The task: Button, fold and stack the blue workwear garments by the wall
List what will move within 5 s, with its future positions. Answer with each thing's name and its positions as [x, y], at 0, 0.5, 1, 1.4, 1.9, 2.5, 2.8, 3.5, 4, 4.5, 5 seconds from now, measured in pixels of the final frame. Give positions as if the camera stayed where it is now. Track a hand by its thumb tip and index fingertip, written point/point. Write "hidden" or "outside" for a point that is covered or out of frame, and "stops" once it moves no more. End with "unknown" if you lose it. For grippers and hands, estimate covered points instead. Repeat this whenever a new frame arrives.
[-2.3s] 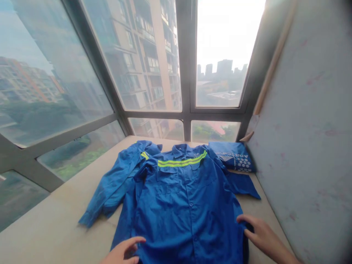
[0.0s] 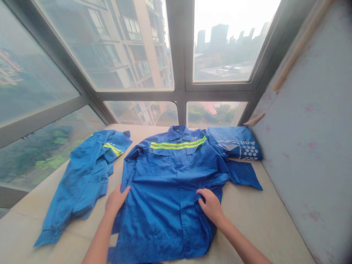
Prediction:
blue work jacket with reflective stripes: [175, 192] [178, 200] [178, 202] [178, 205] [181, 202] [182, 201] [181, 211] [183, 204] [183, 203] stops
right hand: [202, 199]/[196, 194] outside/[252, 257] [217, 231]/[208, 220] [208, 225]/[198, 214] [208, 225]/[199, 215] [159, 245]/[162, 226] [129, 229]/[127, 224] outside/[140, 253] outside/[140, 260] outside [163, 206]/[162, 202]

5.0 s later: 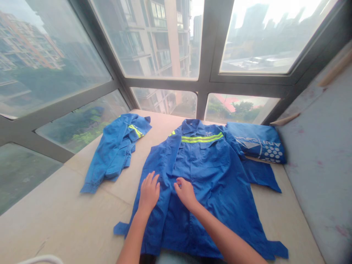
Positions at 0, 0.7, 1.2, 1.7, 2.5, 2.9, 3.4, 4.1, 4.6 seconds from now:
blue work jacket with reflective stripes: [193, 183] [192, 182] [189, 172] [188, 169] [187, 175] [187, 175] [187, 175] [184, 178] [185, 183]
left hand: [157, 183]/[159, 175] [159, 178]/[159, 171] [172, 149]/[170, 143] [182, 137]/[179, 131] [173, 179]/[172, 169] [170, 170]/[169, 161] [173, 183]/[173, 174] [248, 254]/[255, 238] [242, 259]/[247, 250]
right hand: [176, 184]/[175, 180] [180, 164]/[178, 161] [186, 172]/[183, 163] [184, 171]/[184, 162] [184, 169]/[183, 161] [196, 186]/[195, 175] [228, 232]/[224, 215] [267, 168]/[267, 171] [296, 104]/[295, 96]

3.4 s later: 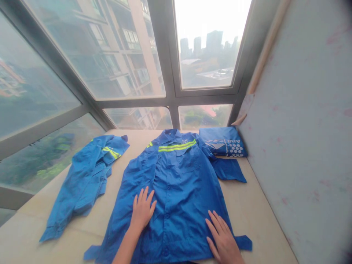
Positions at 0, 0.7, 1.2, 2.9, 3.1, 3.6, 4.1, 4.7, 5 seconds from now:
blue work jacket with reflective stripes: [168, 192] [168, 194] [166, 200] [164, 195] [165, 195] [167, 197] stops
left hand: [153, 202]/[154, 193] [231, 256]/[233, 236] [226, 263]/[228, 252] [183, 231]/[177, 218] [187, 236]/[183, 221] [194, 250]/[194, 240] [204, 251]/[204, 235] [199, 243]/[192, 226] [185, 227]/[180, 214]
right hand: [210, 239]/[204, 222] [234, 166]/[235, 168] [230, 112]/[230, 106] [201, 160]/[202, 157] [207, 158]/[207, 156] [210, 164]/[211, 160] [214, 215]/[211, 208] [220, 236]/[216, 218] [221, 209]/[220, 199]

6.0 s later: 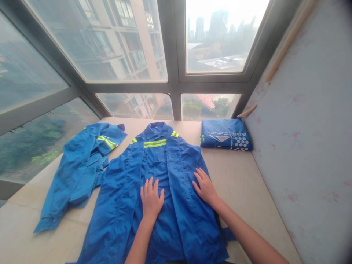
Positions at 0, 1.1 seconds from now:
blue work jacket with reflective stripes: [155, 191] [164, 167]
left hand: [161, 188]/[159, 179] [175, 135]/[173, 133]
right hand: [195, 181]/[193, 172] [202, 151]/[204, 146]

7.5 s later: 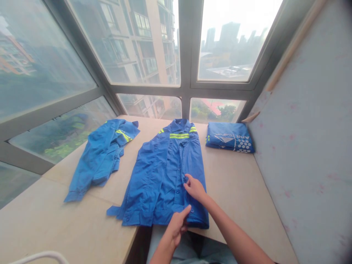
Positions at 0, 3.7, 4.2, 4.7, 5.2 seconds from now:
blue work jacket with reflective stripes: [168, 175] [165, 162] [165, 162] [165, 162] [171, 172]
left hand: [191, 206]/[191, 213] [163, 210]/[158, 195] [189, 213]/[189, 194] [198, 208]/[197, 190] [140, 202]/[129, 197]
right hand: [186, 185]/[184, 176] [183, 151]/[183, 145] [186, 144]/[187, 138] [187, 140]/[188, 135] [191, 197]/[188, 184]

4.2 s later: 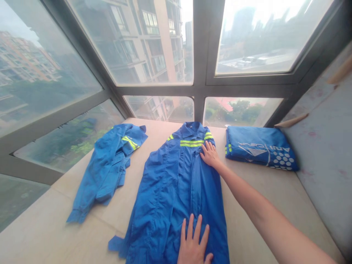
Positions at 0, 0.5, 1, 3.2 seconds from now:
blue work jacket with reflective stripes: [179, 191] [179, 191] [187, 202] [191, 196]
left hand: [211, 253]/[209, 227] [223, 251]/[221, 224] [148, 232]/[135, 223] [155, 154]/[157, 152]
right hand: [201, 154]/[202, 145] [202, 149]/[203, 142] [212, 231]/[207, 211] unknown

